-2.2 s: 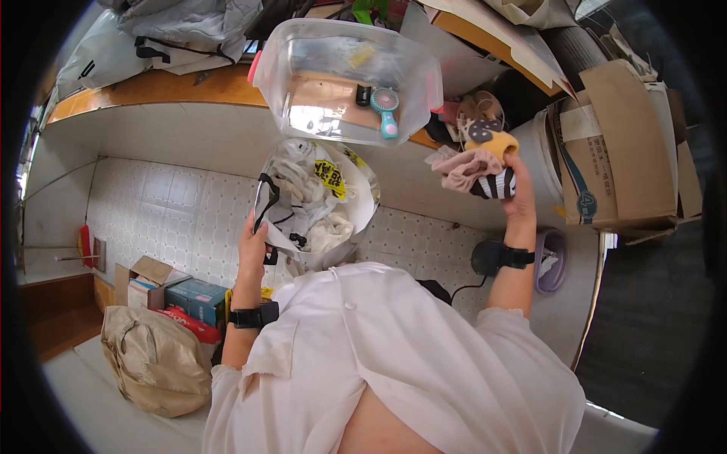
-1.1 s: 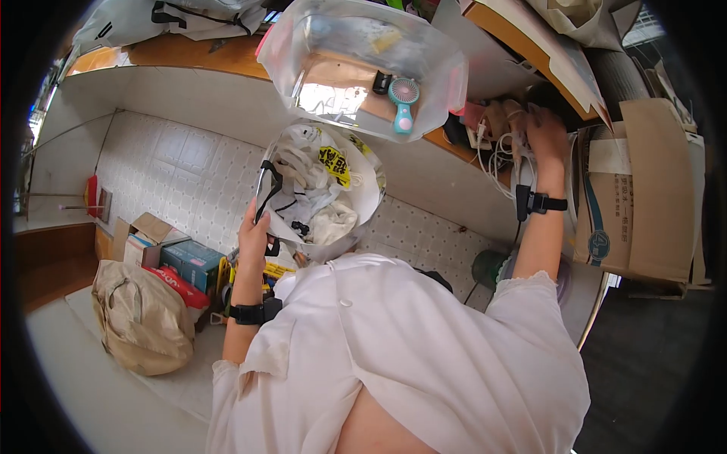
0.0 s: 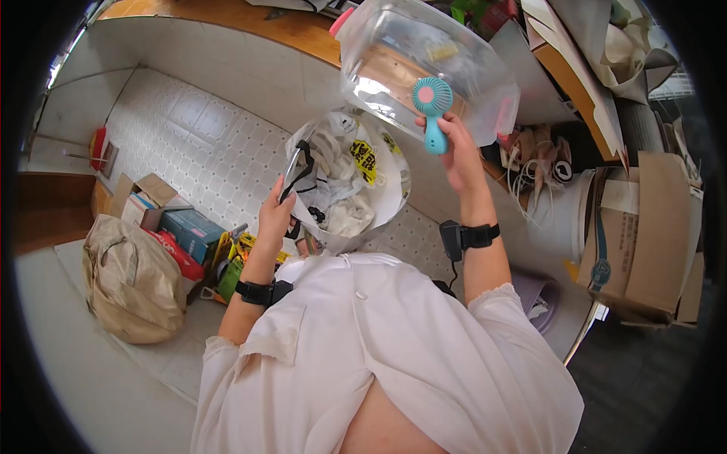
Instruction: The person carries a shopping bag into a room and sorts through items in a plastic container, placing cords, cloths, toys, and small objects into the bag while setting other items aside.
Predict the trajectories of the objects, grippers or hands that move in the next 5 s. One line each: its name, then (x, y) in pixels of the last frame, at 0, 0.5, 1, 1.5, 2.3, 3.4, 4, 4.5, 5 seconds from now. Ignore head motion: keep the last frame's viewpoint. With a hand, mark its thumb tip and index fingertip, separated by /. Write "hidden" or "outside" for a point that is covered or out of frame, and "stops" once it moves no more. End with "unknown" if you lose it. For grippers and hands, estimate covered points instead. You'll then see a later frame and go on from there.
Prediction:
teal and pink handheld fan: (433, 110) (415, 175) (553, 147) (545, 135) stops
small black rectangular device: (426, 88) (426, 88) (426, 88) (426, 88) (420, 90) (505, 161) hidden hidden hidden
right hand: (442, 119)/(435, 114) (429, 180)/(423, 185) (553, 159)/(550, 154) (551, 147)/(554, 141) (437, 92)/(430, 93) (519, 162)/(519, 154) (539, 144)/(537, 136) (390, 104)/(387, 101) (392, 87)/(385, 83)

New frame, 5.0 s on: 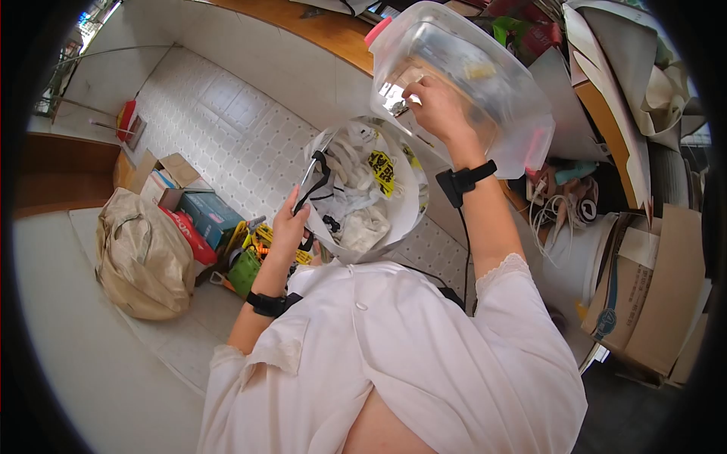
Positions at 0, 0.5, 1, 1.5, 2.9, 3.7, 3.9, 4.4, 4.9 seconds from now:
metal tweezers: hidden (411, 105) (424, 107) (432, 111) (501, 185) hidden hidden hidden hidden
right hand: (415, 103)/(409, 97) (423, 102)/(421, 95) (424, 111)/(424, 107) (442, 114)/(424, 110) (497, 179)/(502, 171) (426, 118)/(431, 115) (403, 111)/(405, 106) (452, 102)/(459, 95) (432, 115)/(438, 108)

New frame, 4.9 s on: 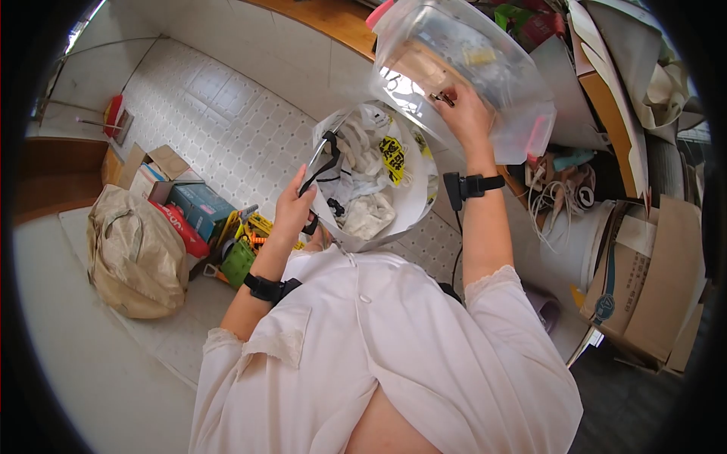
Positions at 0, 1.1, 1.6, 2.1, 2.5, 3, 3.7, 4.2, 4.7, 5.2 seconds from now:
small lilac plastic piece: hidden hidden hidden hidden (440, 91) (428, 147) (429, 164) (423, 160) hidden hidden
left hand: (315, 189)/(307, 168) (317, 187)/(309, 164) (313, 183)/(304, 161) (311, 186)/(303, 165) (312, 182)/(302, 161) (315, 187)/(307, 166) (320, 192)/(312, 170) (321, 191)/(314, 169) (321, 190)/(316, 169) (324, 185)/(321, 165)
right hand: (442, 101)/(448, 94) (420, 106)/(428, 109) (419, 84)/(424, 83) (407, 77)/(410, 73) (447, 99)/(433, 86) (454, 127)/(413, 123) (451, 151)/(416, 139) (435, 159)/(414, 149) (399, 197)/(391, 191) (507, 172)/(507, 165)

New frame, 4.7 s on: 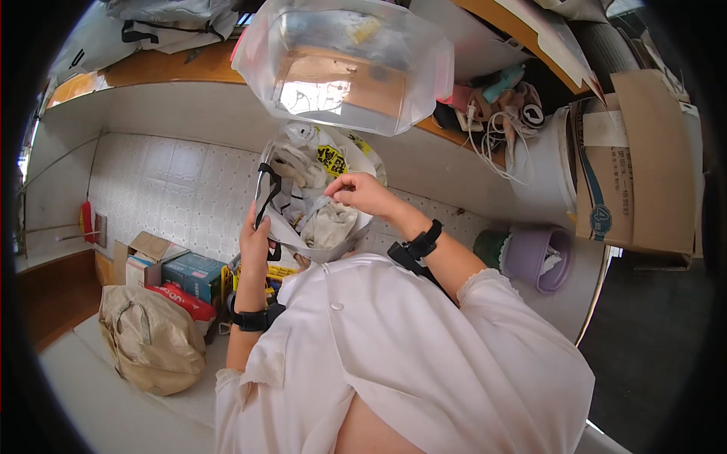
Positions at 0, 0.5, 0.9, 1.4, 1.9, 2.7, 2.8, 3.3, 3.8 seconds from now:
silver-white shopping bag with black handles: (318, 191) (323, 191) (322, 191) (319, 187) (300, 188) (262, 212) (259, 214) (242, 225) (226, 226)
clear plastic container with pink latches: (343, 66) (343, 66) (341, 62) (340, 58) (334, 69) (259, 189) (255, 185) (249, 181) (244, 171)
left hand: (268, 221)/(259, 203) (269, 215)/(262, 197) (271, 220)/(262, 203) (268, 219)/(257, 203) (252, 219)/(242, 207) (226, 233)/(215, 221) (225, 233)/(213, 222) (224, 230)/(212, 220) (206, 239)/(195, 226)
right hand: (336, 198)/(328, 195) (436, 128)/(435, 121) (426, 97)/(425, 82) (433, 126)/(438, 100) (432, 116)/(431, 107) (322, 174)/(313, 157) (312, 173)/(303, 156) (257, 208)/(248, 195) (261, 134)/(284, 120)

